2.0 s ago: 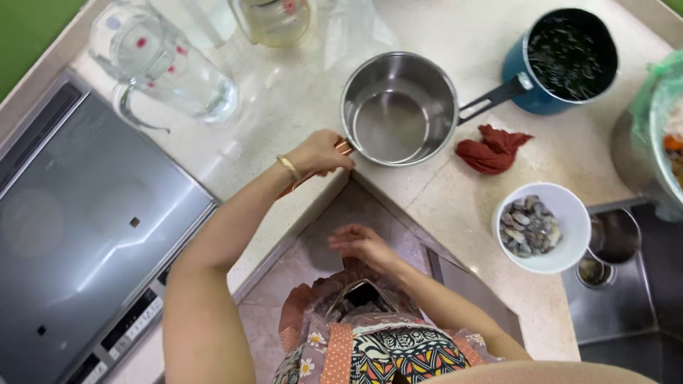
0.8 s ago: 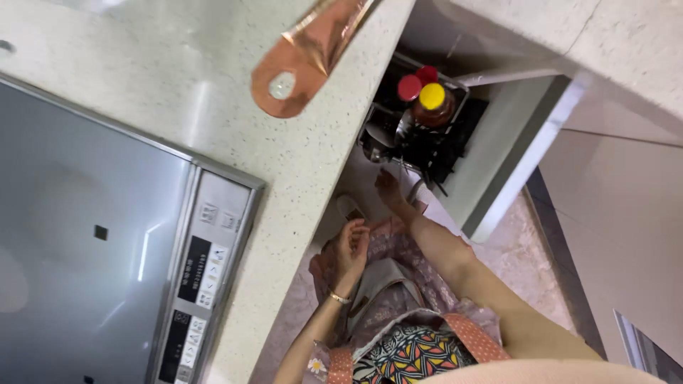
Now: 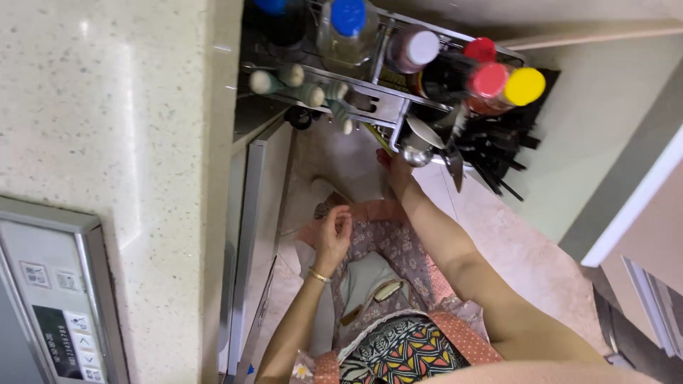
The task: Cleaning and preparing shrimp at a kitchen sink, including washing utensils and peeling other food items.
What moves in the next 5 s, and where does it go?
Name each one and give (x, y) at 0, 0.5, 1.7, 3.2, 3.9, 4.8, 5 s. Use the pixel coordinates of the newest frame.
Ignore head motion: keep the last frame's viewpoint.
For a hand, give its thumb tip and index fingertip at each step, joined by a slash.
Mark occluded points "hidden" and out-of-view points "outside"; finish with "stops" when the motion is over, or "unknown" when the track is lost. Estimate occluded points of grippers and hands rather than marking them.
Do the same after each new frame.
pull-out spice rack drawer: (427, 101) (427, 101) (427, 101) (383, 135) hidden hidden hidden
green plastic basket of shallots and garlic: (382, 139) (356, 171) (354, 166) hidden hidden hidden hidden
shallot: hidden hidden (328, 218) outside outside outside outside
left hand: (349, 219)/(347, 208) (338, 181)/(342, 171) (327, 218)/(327, 205) outside outside outside outside
right hand: (390, 158)/(385, 145) (382, 198)/(376, 201) (364, 177)/(359, 175) (461, 249)/(490, 210) outside outside outside

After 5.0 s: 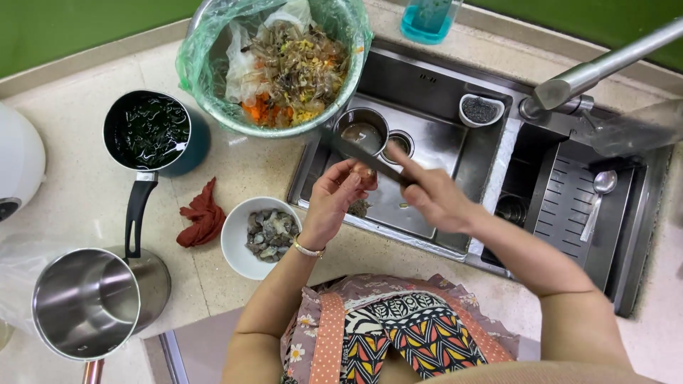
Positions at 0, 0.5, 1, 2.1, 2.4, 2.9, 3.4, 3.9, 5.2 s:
shallot: (365, 174) (366, 175) (361, 177) (365, 167) (366, 169) (364, 169) (332, 148) (302, 110) (301, 105)
dark kitchen knife: (379, 165) (369, 187) (363, 168) (378, 175) (380, 178) (391, 178) (346, 147) (311, 124) (310, 110)
left hand: (356, 176)/(362, 163) (362, 186)/(361, 165) (363, 184)/(356, 169) (367, 176)/(359, 163) (367, 175)/(360, 163) (356, 169)/(361, 154) (324, 160)/(323, 138) (292, 119)/(296, 102) (296, 108)/(289, 93)
right hand: (409, 186)/(398, 137) (385, 207)/(382, 163) (384, 195)/(373, 165) (388, 188)/(375, 168) (389, 179)/(373, 163) (402, 173)/(380, 180) (360, 146)/(340, 130) (325, 124)/(310, 100) (316, 108)/(302, 101)

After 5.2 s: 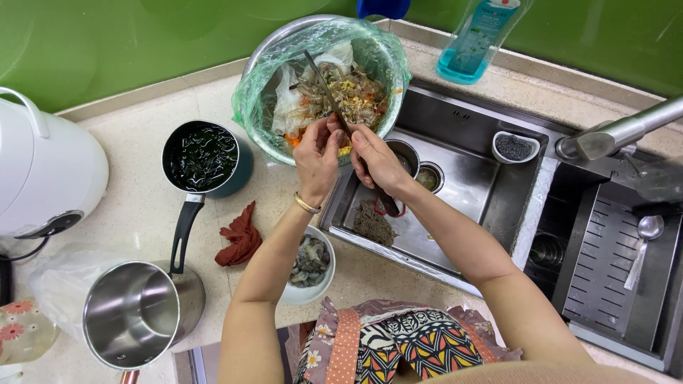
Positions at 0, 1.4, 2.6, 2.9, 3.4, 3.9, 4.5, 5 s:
dark kitchen knife: (350, 133) (355, 131) (360, 127) (375, 109) (360, 129) (363, 124) (360, 122) (367, 125)
left hand: (338, 130)/(332, 117) (343, 125)/(340, 113) (337, 129)/(342, 119) (335, 129)/(342, 120) (349, 128)/(343, 126) (343, 126)/(344, 120) (338, 125)/(340, 113) (330, 129)/(334, 117)
right hand: (356, 132)/(342, 125) (359, 133)/(347, 117) (371, 123)/(364, 144) (388, 109)/(373, 127) (369, 139)/(359, 120) (373, 123)/(362, 134) (369, 125)/(359, 113) (374, 118)/(364, 107)

